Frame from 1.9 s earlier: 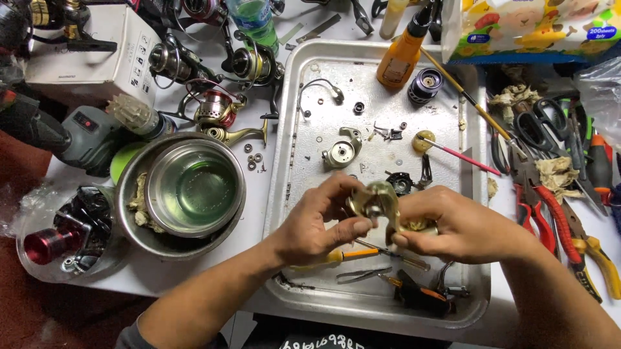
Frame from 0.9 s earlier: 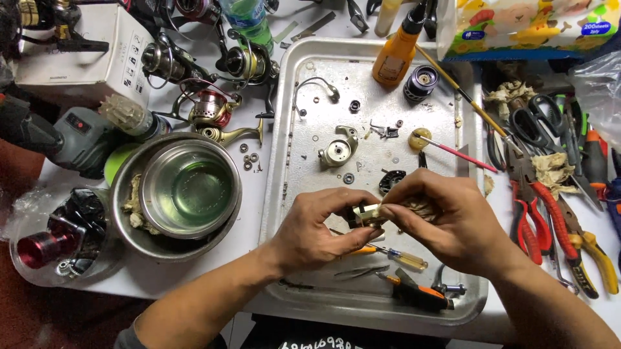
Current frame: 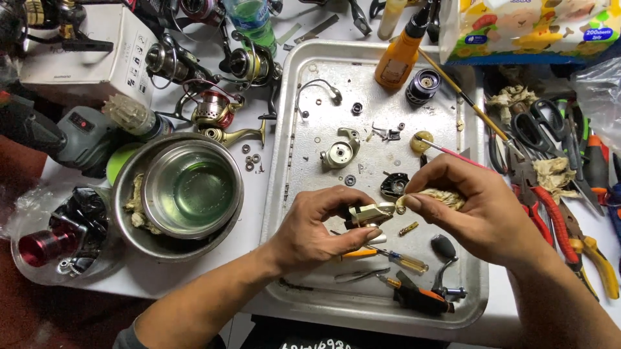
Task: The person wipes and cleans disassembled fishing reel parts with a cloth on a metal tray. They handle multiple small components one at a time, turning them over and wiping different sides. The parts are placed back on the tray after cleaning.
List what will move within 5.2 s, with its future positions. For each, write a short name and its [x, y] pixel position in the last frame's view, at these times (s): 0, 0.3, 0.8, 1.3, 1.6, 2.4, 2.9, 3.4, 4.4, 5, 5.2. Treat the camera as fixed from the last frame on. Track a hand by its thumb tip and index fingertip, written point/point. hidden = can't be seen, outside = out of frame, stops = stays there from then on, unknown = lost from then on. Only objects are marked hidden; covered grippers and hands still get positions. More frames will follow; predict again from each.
silver fishing reel body: [371, 213] [368, 217] [365, 223] [363, 221] [358, 211] [355, 199] [357, 201] [353, 196] [347, 177] [345, 176] [341, 172]
crumpled stained wiping cloth: [432, 201] [416, 213] [411, 219] [409, 220] [436, 215] [387, 203] [386, 199] [377, 199] [384, 185] [357, 168] [362, 177]
left hand: [375, 235]/[374, 207] [377, 236]/[378, 209] [376, 238]/[380, 212] [376, 229]/[378, 207] [369, 228]/[369, 204] [350, 211]/[352, 186] [354, 220]/[355, 192] [352, 214]/[353, 186] [340, 185]/[339, 167] [345, 188]/[345, 173] [339, 181]/[338, 166]
right hand: [408, 203]/[410, 197] [389, 220]/[394, 209] [384, 225]/[390, 211] [381, 216]/[387, 205] [413, 218]/[413, 207] [382, 215]/[374, 183] [387, 207]/[378, 180] [380, 207]/[373, 185] [391, 196]/[383, 177] [349, 214]/[357, 167] [347, 227]/[350, 184]

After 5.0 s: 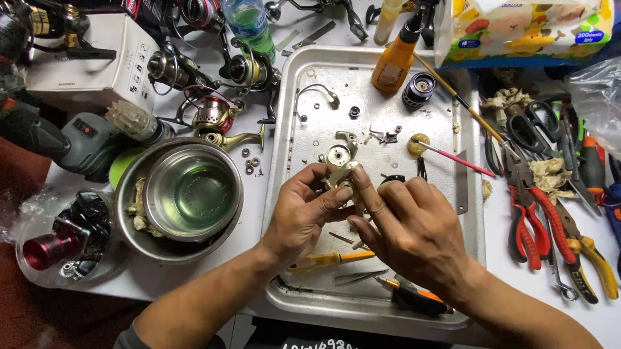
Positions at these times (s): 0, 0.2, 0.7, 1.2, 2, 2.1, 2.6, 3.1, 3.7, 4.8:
silver fishing reel body: [344, 180] [341, 176] [356, 212] [358, 218] [364, 214] [360, 211] [366, 215] [358, 212] [359, 210] [361, 197]
crumpled stained wiping cloth: [356, 172] [361, 180] [373, 203] [365, 221] [381, 197] [372, 199] [388, 196] [392, 192] [377, 202] [380, 203]
left hand: [345, 192]/[345, 177] [339, 184]/[337, 170] [371, 237]/[374, 210] [374, 245]/[379, 216] [370, 240]/[373, 213] [366, 232]/[373, 206] [372, 238]/[373, 209] [369, 234]/[366, 191] [373, 233]/[366, 174] [365, 223]/[369, 178]
right hand: [348, 217]/[356, 170] [347, 229]/[349, 187] [377, 225]/[362, 206] [383, 227]/[369, 213] [411, 202]/[392, 185] [392, 213]/[368, 191] [419, 206]/[395, 186] [412, 199]/[395, 179] [393, 215]/[370, 192] [367, 228]/[369, 211]

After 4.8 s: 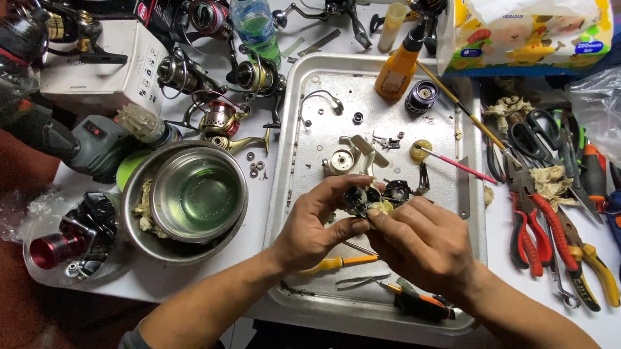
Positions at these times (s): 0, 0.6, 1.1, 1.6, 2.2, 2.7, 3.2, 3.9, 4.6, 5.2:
silver fishing reel body: [363, 201] [369, 210] [368, 208] [368, 211] [374, 211] [371, 213] [372, 224] [369, 230] [370, 232] [367, 222]
crumpled stained wiping cloth: [382, 207] [385, 203] [382, 204] [383, 203] [385, 195] [389, 209] [375, 207] [391, 207] [367, 235] [364, 226]
left hand: [367, 226]/[371, 181] [359, 230]/[381, 191] [364, 231]/[381, 187] [363, 233]/[380, 188] [365, 235]/[380, 182] [369, 237]/[376, 175] [367, 238]/[374, 182] [379, 262]/[385, 184] [375, 266]/[392, 203] [373, 253]/[382, 187]
right hand: [369, 230]/[371, 214] [388, 210]/[388, 201] [381, 227]/[377, 210] [384, 220]/[381, 211] [394, 208]/[390, 190] [397, 225]/[372, 200] [397, 225]/[371, 213] [399, 219]/[376, 207] [392, 256]/[366, 244] [400, 253]/[362, 231]

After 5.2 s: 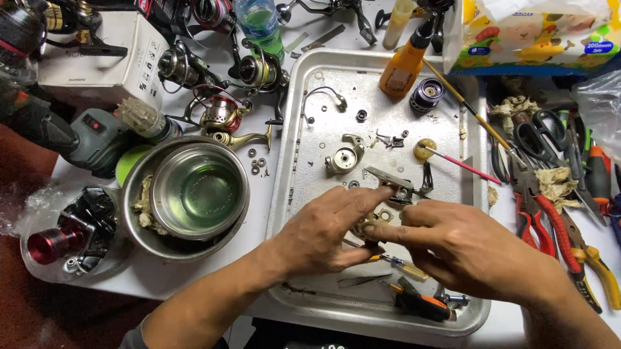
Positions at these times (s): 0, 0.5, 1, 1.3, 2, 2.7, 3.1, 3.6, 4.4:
silver fishing reel body: [371, 223] [345, 191] [355, 202] [362, 202] [361, 218] [352, 198] [349, 192] [364, 208] [372, 244]
crumpled stained wiping cloth: [368, 227] [412, 186] [392, 219] [408, 214] [368, 194] [383, 190] [381, 186] [396, 174] [401, 197]
left hand: [376, 254]/[388, 188] [348, 208]/[358, 158] [363, 227]/[364, 163] [373, 227]/[368, 172] [367, 226]/[388, 197] [342, 208]/[377, 182] [337, 204]/[380, 173] [355, 218]/[388, 181] [368, 249]/[403, 239]
right hand: [404, 255]/[365, 232] [408, 199]/[398, 173] [373, 229]/[358, 205] [388, 220]/[379, 196] [382, 215]/[365, 199] [397, 220]/[372, 197] [397, 219]/[370, 194] [416, 199]/[392, 178] [428, 207]/[395, 199]

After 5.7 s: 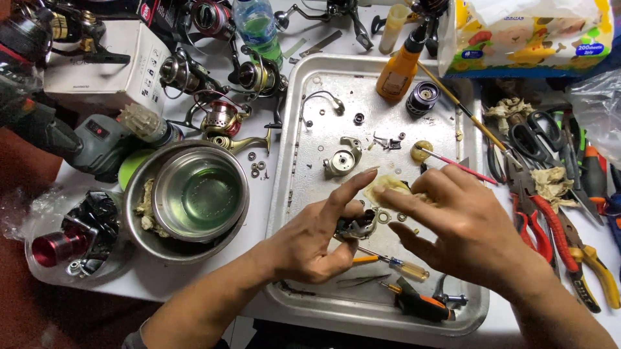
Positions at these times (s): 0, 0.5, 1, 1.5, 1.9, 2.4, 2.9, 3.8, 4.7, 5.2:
silver fishing reel body: [357, 225] [373, 236] [381, 225] [369, 215] [368, 219] [332, 178] [318, 178] [334, 208] [341, 210] [340, 208]
crumpled stained wiping cloth: [387, 189] [393, 188] [415, 183] [419, 182] [429, 214] [407, 205] [395, 232] [388, 223] [376, 221] [383, 225]
left hand: [346, 247]/[370, 170] [360, 258]/[375, 188] [365, 243]/[378, 209] [355, 228]/[365, 199] [355, 234]/[363, 200] [324, 198]/[332, 168] [310, 202]/[325, 171] [362, 229]/[362, 225] [367, 232]/[371, 227] [366, 230]/[366, 222]
right hand: [390, 221]/[379, 193] [391, 199]/[383, 187] [406, 190]/[405, 181] [423, 197]/[421, 181] [417, 232]/[408, 210] [420, 214]/[411, 201] [386, 240]/[376, 231] [388, 228]/[386, 218] [380, 234]/[374, 224] [379, 234]/[381, 217]

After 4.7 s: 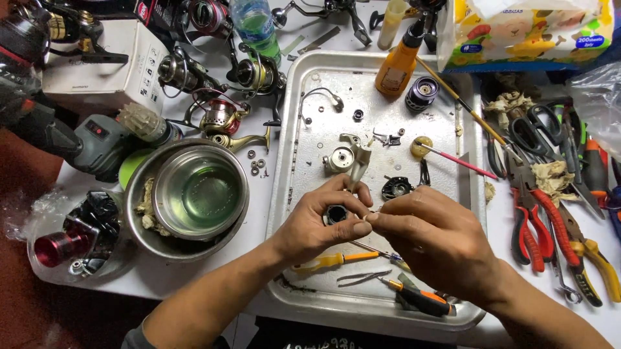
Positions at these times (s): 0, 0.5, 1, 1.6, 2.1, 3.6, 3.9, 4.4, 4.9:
silver fishing reel body: [340, 207] [339, 204] [344, 208] [335, 204] [339, 206] [346, 213] [346, 212] [329, 201] [331, 209]
crumpled stained wiping cloth: [375, 217] [382, 220] [383, 228] [367, 210] [371, 213] [353, 208] [353, 206] [369, 204] [370, 211]
left hand: [367, 228]/[370, 223] [365, 226]/[365, 218] [368, 236]/[369, 219] [362, 218]/[365, 210] [365, 221]/[368, 208] [334, 200]/[365, 167] [338, 194]/[363, 164] [359, 210]/[360, 201] [348, 197]/[368, 180]
right hand: [379, 229]/[373, 220] [378, 230]/[380, 213] [380, 234]/[379, 222] [380, 226]/[369, 208] [381, 222]/[372, 200] [348, 217]/[354, 207] [349, 218]/[353, 207] [376, 213]/[377, 202] [374, 217]/[374, 206]

